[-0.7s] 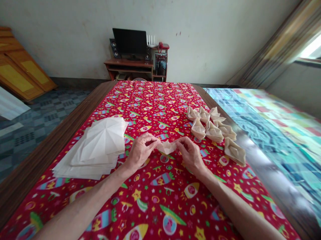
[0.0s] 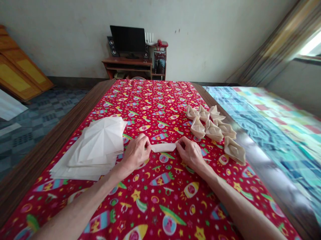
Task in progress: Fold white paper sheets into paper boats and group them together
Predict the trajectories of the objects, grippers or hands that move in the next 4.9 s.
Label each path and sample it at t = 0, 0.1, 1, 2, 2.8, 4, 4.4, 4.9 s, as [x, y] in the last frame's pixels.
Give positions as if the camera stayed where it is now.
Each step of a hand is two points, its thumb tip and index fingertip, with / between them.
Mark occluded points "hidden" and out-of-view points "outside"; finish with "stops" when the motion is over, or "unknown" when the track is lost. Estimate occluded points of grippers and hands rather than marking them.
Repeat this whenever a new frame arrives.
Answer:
left hand: [148, 144]/[148, 147] [149, 144]/[150, 144] [145, 161]/[163, 151] [156, 143]/[157, 141] [155, 140]/[158, 143] [163, 142]/[163, 143] [159, 147]/[161, 150] [159, 147]/[160, 150]
right hand: [178, 143]/[178, 146] [178, 144]/[178, 146] [172, 162]/[163, 153] [172, 149]/[172, 149] [173, 151]/[172, 150] [170, 143]/[169, 145] [167, 147]/[163, 147] [168, 148]/[165, 149]

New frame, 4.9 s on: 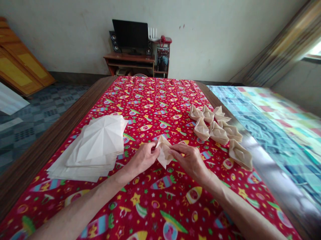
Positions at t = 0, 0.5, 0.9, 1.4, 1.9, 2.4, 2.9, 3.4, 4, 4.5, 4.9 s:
folded white paper boat: [164, 151] [165, 155] [165, 157] [166, 158] [163, 154] [166, 156] [187, 151] [242, 153] stops
left hand: [161, 148]/[162, 151] [163, 149]/[161, 157] [161, 150]/[167, 146] [163, 152]/[168, 150] [165, 150]/[167, 148] [167, 150]/[173, 145] [164, 145]/[165, 140] [165, 151]/[168, 149] stops
right hand: [171, 151]/[168, 151] [170, 149]/[173, 155] [174, 152]/[179, 158] [174, 153]/[179, 159] [170, 154]/[168, 149] [168, 154]/[164, 151] [189, 148]/[184, 146] [251, 151]/[244, 152] unknown

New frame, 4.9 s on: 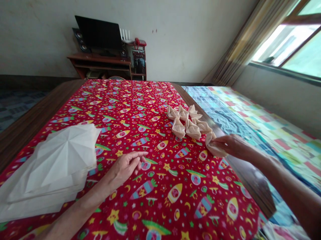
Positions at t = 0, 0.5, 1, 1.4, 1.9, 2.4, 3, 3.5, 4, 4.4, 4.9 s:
left hand: [143, 158]/[148, 154] [142, 158]/[148, 155] [142, 158]/[148, 154] [142, 158]/[148, 155] [143, 158]/[148, 155] [142, 159]/[148, 156] [142, 158]/[148, 155] [137, 158]/[145, 153] [69, 169]/[71, 155] [95, 162]/[97, 152] [79, 157]/[82, 160]
right hand: [213, 143]/[212, 144] [219, 153]/[215, 149] [212, 151]/[211, 153] [229, 140]/[225, 141] [218, 144]/[215, 146] [215, 143]/[214, 147] [216, 140]/[213, 143] [212, 139]/[209, 139] [163, 163]/[170, 169] stops

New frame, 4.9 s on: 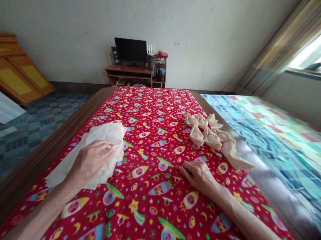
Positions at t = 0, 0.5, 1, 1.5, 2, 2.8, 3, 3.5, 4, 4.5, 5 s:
creased white paper sheet: [104, 140] [134, 146] [158, 158] [164, 163] [162, 155] [161, 156] [161, 155] [161, 156] [161, 156] [161, 156] [160, 153]
left hand: [113, 148]/[114, 151] [149, 163]/[147, 166] [156, 204]/[163, 163] [148, 178]/[157, 172] [148, 161]/[144, 169] [145, 164]/[141, 171] [146, 158]/[144, 164] [147, 156]/[146, 141] [162, 174]/[169, 161] stops
right hand: [180, 168]/[186, 175] [172, 167]/[166, 156] [177, 168]/[166, 166] [184, 179]/[175, 177] [175, 152]/[180, 160] [175, 162]/[179, 170] [174, 159]/[182, 168] [174, 158]/[180, 165] [174, 158]/[179, 165] [174, 158]/[179, 165] [168, 173]/[158, 159]

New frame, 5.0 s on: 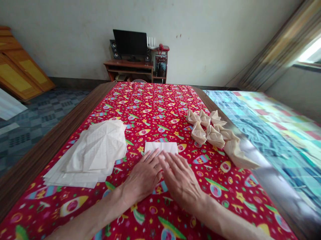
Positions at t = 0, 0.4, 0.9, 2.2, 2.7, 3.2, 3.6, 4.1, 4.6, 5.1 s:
creased white paper sheet: [161, 151] [161, 153] [162, 154] [162, 150] [159, 160] [163, 164] [162, 157] [163, 155] stops
left hand: [163, 173]/[169, 160] [160, 173]/[169, 160] [149, 177]/[156, 163] [153, 167]/[157, 157] [147, 164]/[157, 159] [149, 173]/[155, 171] [151, 165]/[154, 164] [152, 157]/[148, 163] [151, 155]/[152, 144] [167, 174]/[172, 159]
right hand: [168, 172]/[159, 157] [171, 188]/[168, 162] [176, 184]/[172, 165] [162, 165]/[159, 164] [173, 162]/[168, 159] [179, 171]/[171, 169] [175, 165]/[174, 168] [175, 157]/[177, 162] stops

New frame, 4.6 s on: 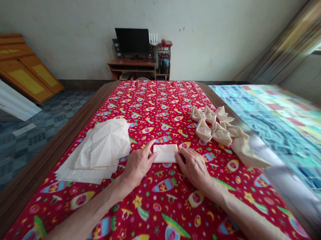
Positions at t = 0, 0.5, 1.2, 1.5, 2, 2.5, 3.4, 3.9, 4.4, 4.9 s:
left hand: [154, 153]/[155, 142] [171, 172]/[176, 157] [171, 174]/[175, 160] [160, 176]/[168, 163] [149, 171]/[155, 164] [144, 166]/[150, 165] [161, 173]/[161, 177] [159, 169]/[157, 176] [159, 170]/[156, 177] [162, 176]/[174, 169]
right hand: [177, 155]/[179, 159] [178, 154]/[180, 159] [174, 172]/[167, 158] [178, 180]/[172, 160] [181, 161]/[181, 157] [181, 161]/[181, 165] [179, 172]/[176, 172] [181, 181]/[172, 171] [181, 180]/[172, 170] [181, 179]/[173, 172]

